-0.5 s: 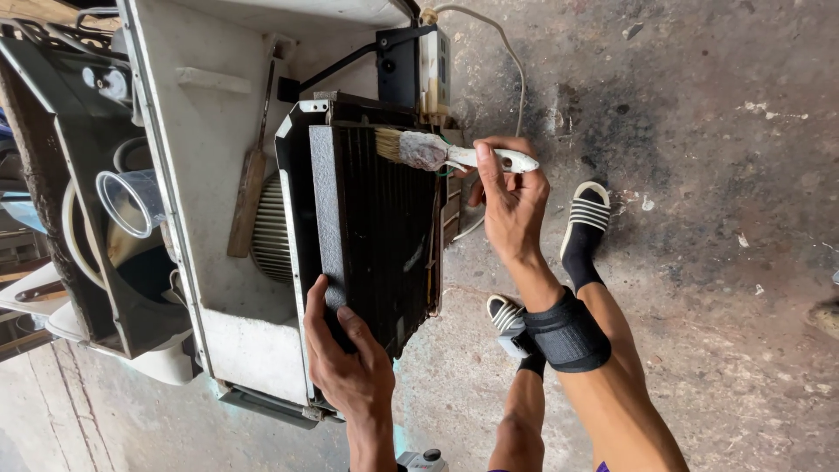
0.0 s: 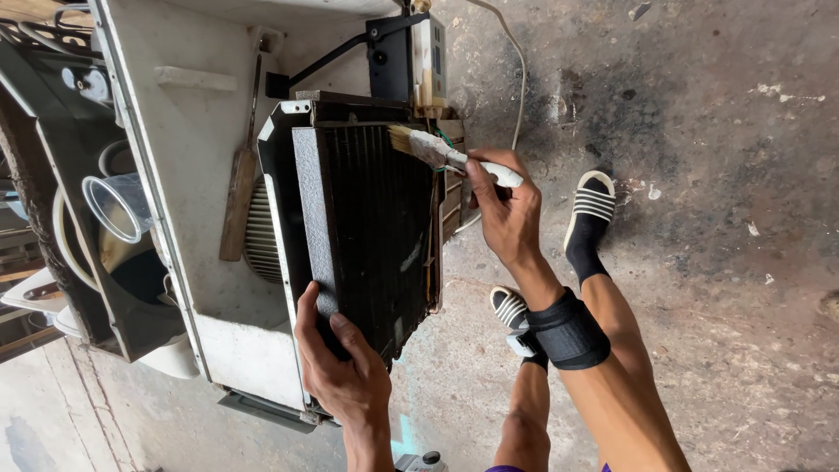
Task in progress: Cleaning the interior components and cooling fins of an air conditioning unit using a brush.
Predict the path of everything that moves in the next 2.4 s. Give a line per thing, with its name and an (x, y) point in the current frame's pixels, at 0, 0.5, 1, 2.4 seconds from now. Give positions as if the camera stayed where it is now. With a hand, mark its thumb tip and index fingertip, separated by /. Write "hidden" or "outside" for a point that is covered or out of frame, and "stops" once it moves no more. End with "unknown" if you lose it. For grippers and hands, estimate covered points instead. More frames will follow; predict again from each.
white-handled paintbrush: (450, 156) (442, 175) (431, 194) (448, 230)
right hand: (475, 168)/(470, 162) (457, 208)/(457, 189) (430, 225)/(433, 204) (456, 242)/(461, 232)

